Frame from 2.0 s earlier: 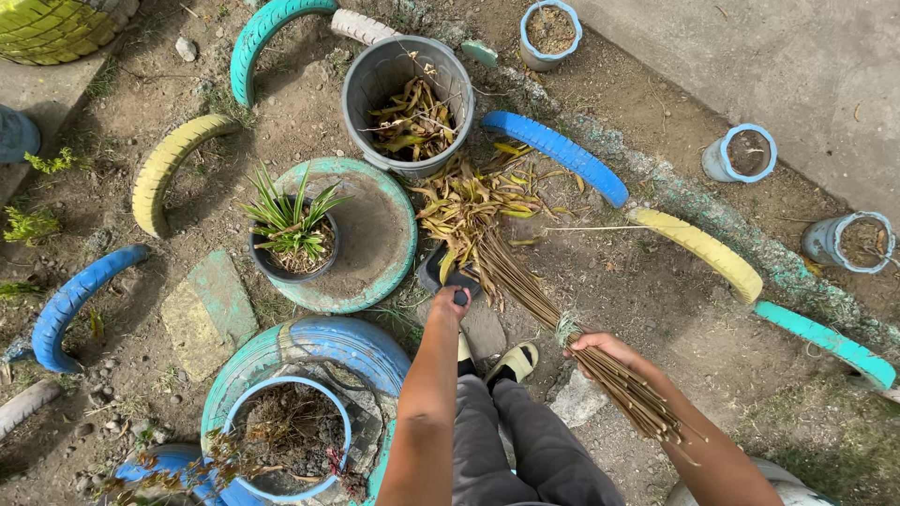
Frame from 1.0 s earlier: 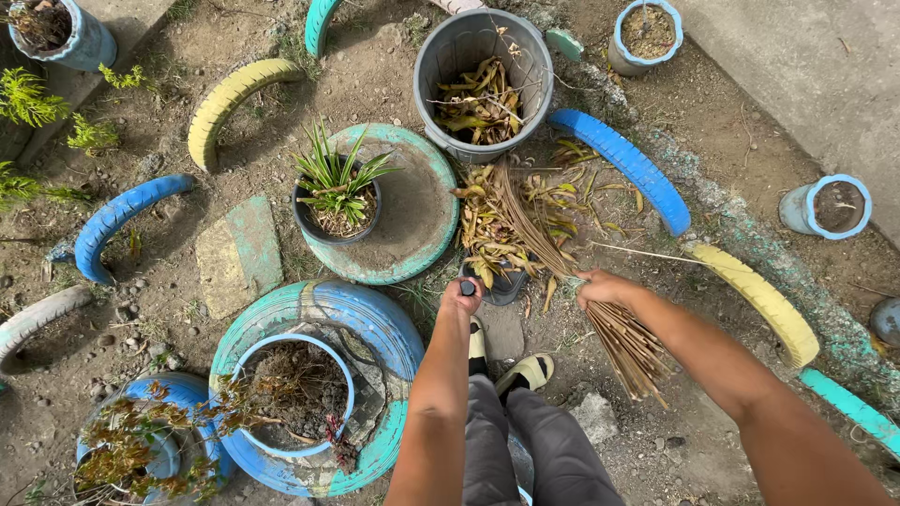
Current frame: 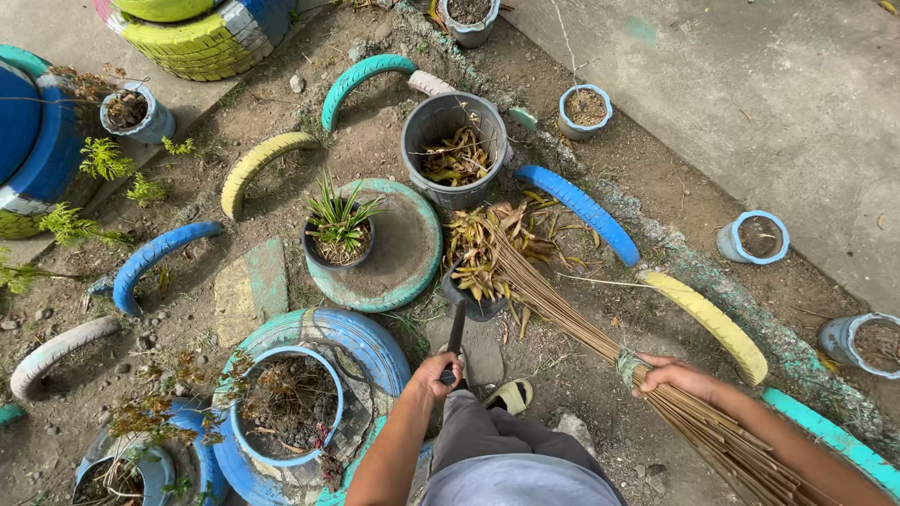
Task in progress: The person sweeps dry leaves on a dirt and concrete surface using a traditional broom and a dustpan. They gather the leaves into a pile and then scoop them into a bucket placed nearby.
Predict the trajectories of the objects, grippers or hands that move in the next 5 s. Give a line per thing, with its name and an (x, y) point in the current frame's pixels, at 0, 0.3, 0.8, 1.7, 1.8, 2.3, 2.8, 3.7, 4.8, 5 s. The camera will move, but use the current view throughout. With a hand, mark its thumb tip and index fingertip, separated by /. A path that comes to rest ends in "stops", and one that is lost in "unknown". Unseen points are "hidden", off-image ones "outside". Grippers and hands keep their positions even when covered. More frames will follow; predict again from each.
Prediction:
stick broom: (627, 365) (676, 381) (650, 316) (536, 213) (533, 212) (531, 227) (536, 253) (567, 293) (631, 311) (662, 309)
black long-handled dustpan: (471, 295) (466, 274) (416, 202) (419, 76) (419, 70) (417, 109) (420, 62) (437, 45) outside outside
pile of dry leaves: (492, 250) (491, 241) (471, 223) (489, 235) stops
left hand: (464, 354)/(461, 354) (445, 358)/(439, 351) (395, 280)/(388, 277) (386, 193)/(377, 151) (384, 190)/(376, 146) (395, 204)/(384, 172) (357, 177)/(362, 137) (366, 170)/(376, 132) (321, 120)/(320, 91) (363, 127)/(360, 119)
right hand: (642, 385)/(632, 356) (704, 409)/(688, 375) (683, 343)/(652, 320) (551, 225)/(527, 232) (548, 221)/(523, 226) (550, 239)/(522, 251) (550, 266)/(527, 275) (584, 305)/(600, 307) (677, 360)/(654, 349) (704, 354)/(665, 363)

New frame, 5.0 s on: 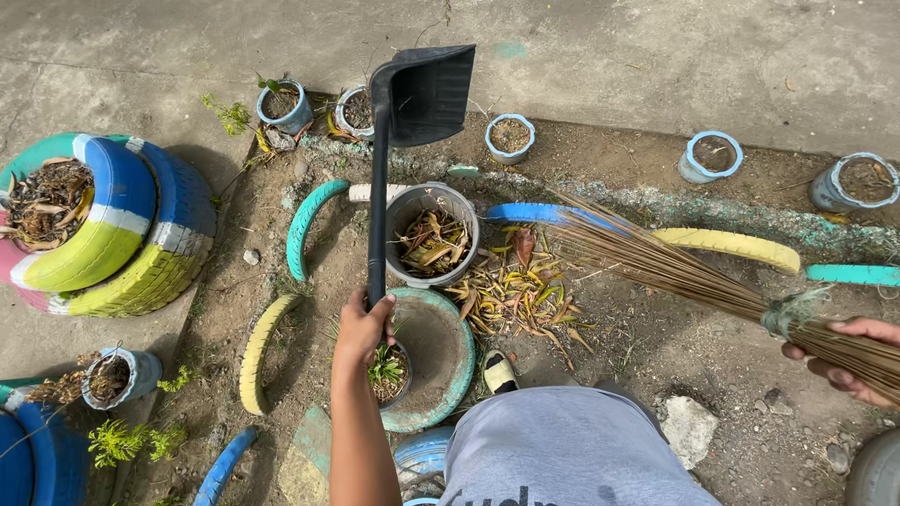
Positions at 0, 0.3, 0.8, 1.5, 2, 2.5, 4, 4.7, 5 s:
stick broom: (745, 301) (707, 287) (681, 269) (685, 259) (643, 248) (627, 238) (699, 329) (663, 321) (678, 328)
black long-handled dustpan: (419, 98) (536, 152) (734, 213) (627, 277) (589, 284) (593, 279) (598, 308) (580, 318) (567, 310)
left hand: (392, 299)/(380, 290) (476, 293)/(471, 291) (526, 319)/(532, 310) (620, 167)/(612, 93) (656, 147)/(669, 89) (591, 143)/(604, 116) (583, 298)/(565, 292) (559, 341)/(542, 340) (552, 323)/(535, 323)
right hand: (815, 324)/(784, 347) (705, 279)/(692, 274) (699, 260)/(659, 248) (680, 225)/(650, 227) (653, 243)/(615, 254) (643, 231)/(610, 239) (686, 328)/(682, 330) (662, 351)/(660, 329) (702, 369)/(694, 329)

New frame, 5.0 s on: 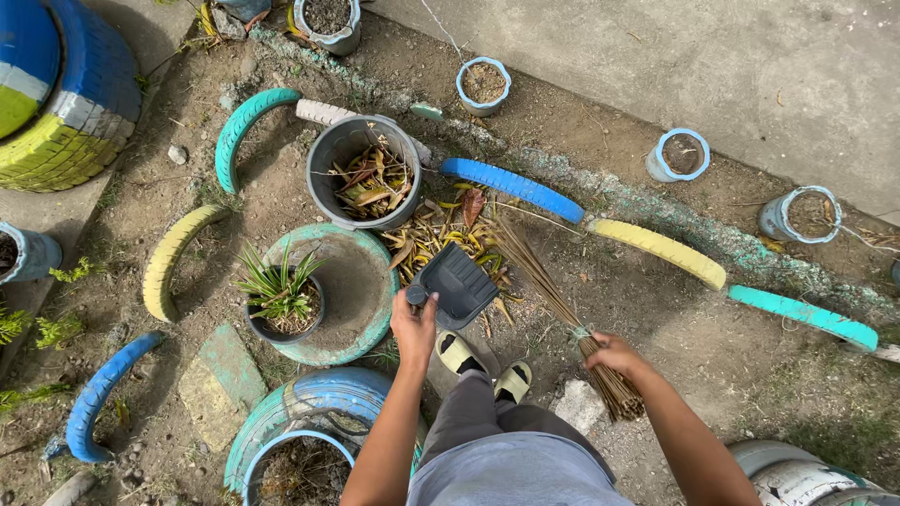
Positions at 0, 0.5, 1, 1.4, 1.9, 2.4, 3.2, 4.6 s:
stick broom: (572, 322) (547, 286) (530, 265) (539, 254) (576, 276) (558, 293) (537, 286) (531, 222)
black long-handled dustpan: (454, 285) (448, 272) (425, 290) (442, 283) (477, 286) (453, 312) (430, 311) (499, 326)
pile of dry leaves: (453, 236) (453, 236) (453, 236) (453, 236) (453, 236) (453, 236) (453, 236) (478, 268)
left hand: (435, 296)/(418, 292) (441, 293)/(427, 286) (431, 298)/(416, 291) (457, 292)/(440, 287) (479, 305)/(464, 303) (449, 324)/(435, 318) (428, 323)/(416, 316) (512, 349)/(502, 356)
right hand: (580, 365)/(588, 326) (556, 319)/(566, 296) (537, 294)/(546, 266) (549, 286)/(549, 254) (578, 300)/(584, 283) (569, 323)/(575, 294) (529, 305)/(538, 294) (555, 232)/(524, 224)

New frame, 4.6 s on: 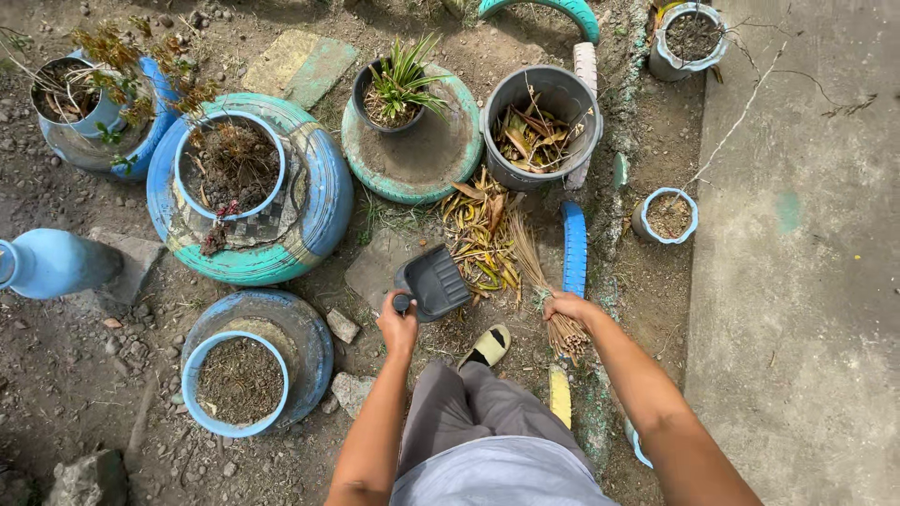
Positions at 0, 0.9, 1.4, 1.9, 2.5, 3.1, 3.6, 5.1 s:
stick broom: (543, 290) (485, 414) (521, 380) (571, 363) (611, 357) (596, 367) (450, 381) (521, 339)
black long-handled dustpan: (432, 282) (311, 388) (363, 410) (398, 383) (424, 373) (403, 361) (293, 333) (384, 300)
pile of dry leaves: (481, 236) (433, 327) (439, 317) (457, 290) (475, 279) (470, 270) (446, 263) (452, 230)
left hand: (413, 301)/(404, 293) (301, 422)/(284, 419) (336, 425)/(321, 420) (372, 403)/(357, 400) (398, 394)/(383, 390) (375, 381)/(360, 377) (285, 366)/(266, 360) (371, 307)/(360, 298)
right hand: (540, 314)/(539, 285) (494, 437)/(499, 401) (533, 406)/(535, 369) (586, 393)/(582, 358) (631, 385)/(628, 353) (609, 395)/(613, 365) (459, 397)/(465, 378) (532, 363)/(542, 339)

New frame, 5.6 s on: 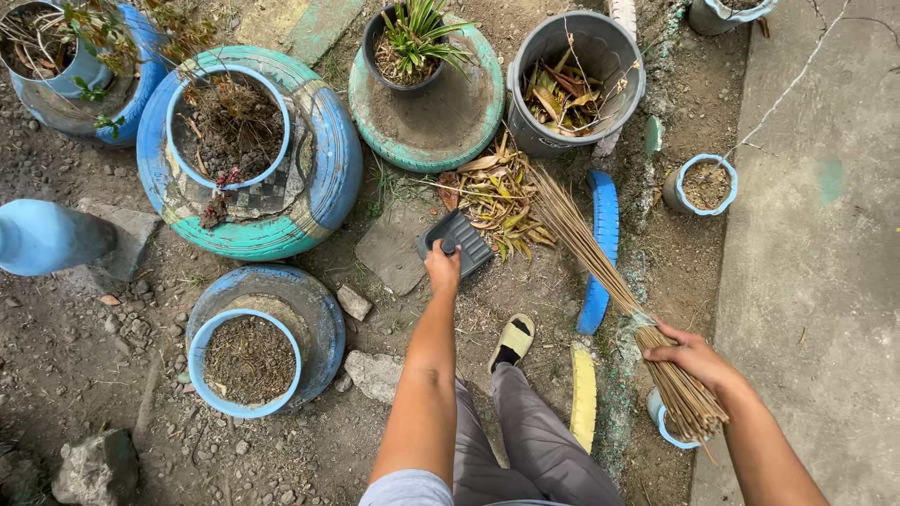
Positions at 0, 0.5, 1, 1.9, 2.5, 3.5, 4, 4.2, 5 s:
stick broom: (633, 312) (562, 342) (595, 279) (611, 327) (555, 311) (642, 416) (703, 401) (708, 357) (806, 188)
black long-handled dustpan: (457, 245) (449, 244) (455, 257) (460, 266) (462, 275) (453, 255) (459, 227) (476, 188) (601, 11)
pile of dry leaves: (499, 201) (487, 196) (469, 215) (467, 227) (456, 235) (455, 229) (475, 192) (486, 158) (439, 217)
left hand: (459, 244)/(442, 237) (463, 255)/(447, 247) (459, 262)/(444, 262) (462, 271)/(446, 268) (455, 284)/(441, 277) (428, 332)/(428, 337) (414, 328)/(413, 331) (431, 293)/(430, 291) (593, 185)/(566, 141)
right hand: (651, 357)/(662, 327) (577, 374)/(573, 337) (617, 321)/(607, 272) (655, 364)/(627, 322) (573, 343)/(566, 311) (677, 475)/(682, 431) (734, 478)/(747, 440) (742, 425)/(743, 391) (859, 213)/(806, 203)

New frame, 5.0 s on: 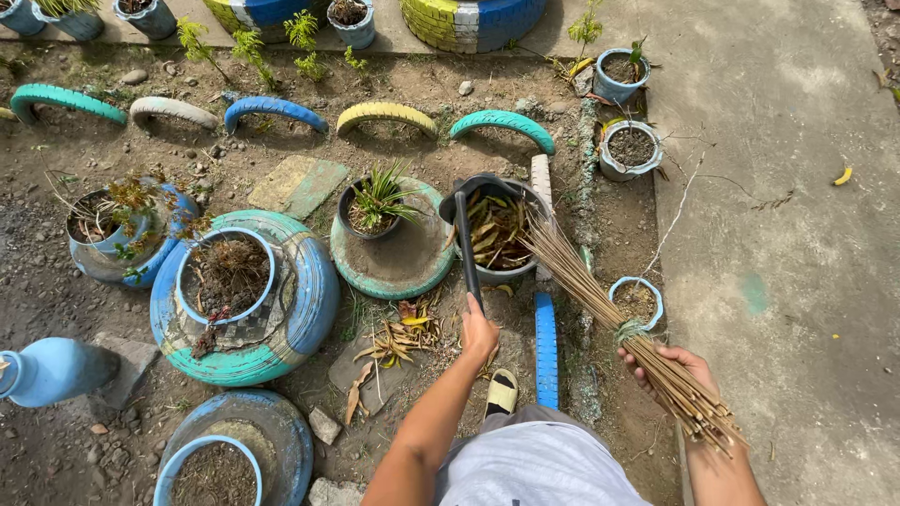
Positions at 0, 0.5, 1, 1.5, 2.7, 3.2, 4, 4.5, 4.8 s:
stick broom: (626, 329) (631, 315) (629, 336) (613, 463) (543, 367) (464, 324) (349, 486) (405, 447) (388, 458)
black long-handled dustpan: (475, 204) (480, 197) (428, 243) (405, 335) (386, 392) (358, 418) (225, 490) (238, 476) (234, 451)
pile of dry leaves: (401, 335) (401, 335) (401, 335) (401, 335) (401, 335) (398, 341) (355, 383) (342, 391) (345, 388)
left hand: (488, 323)/(463, 291) (478, 337)/(454, 304) (437, 361)/(423, 345) (397, 463)/(390, 452) (412, 454)/(414, 457) (396, 485)/(400, 488) outside outside outside
right hand: (659, 350)/(632, 340) (646, 316)/(619, 322) (646, 345)/(614, 342) (635, 486)/(597, 468) (552, 386)/(530, 351) (468, 336)/(459, 314) (350, 493)/(355, 491) (405, 444)/(410, 447) (392, 461)/(396, 463)

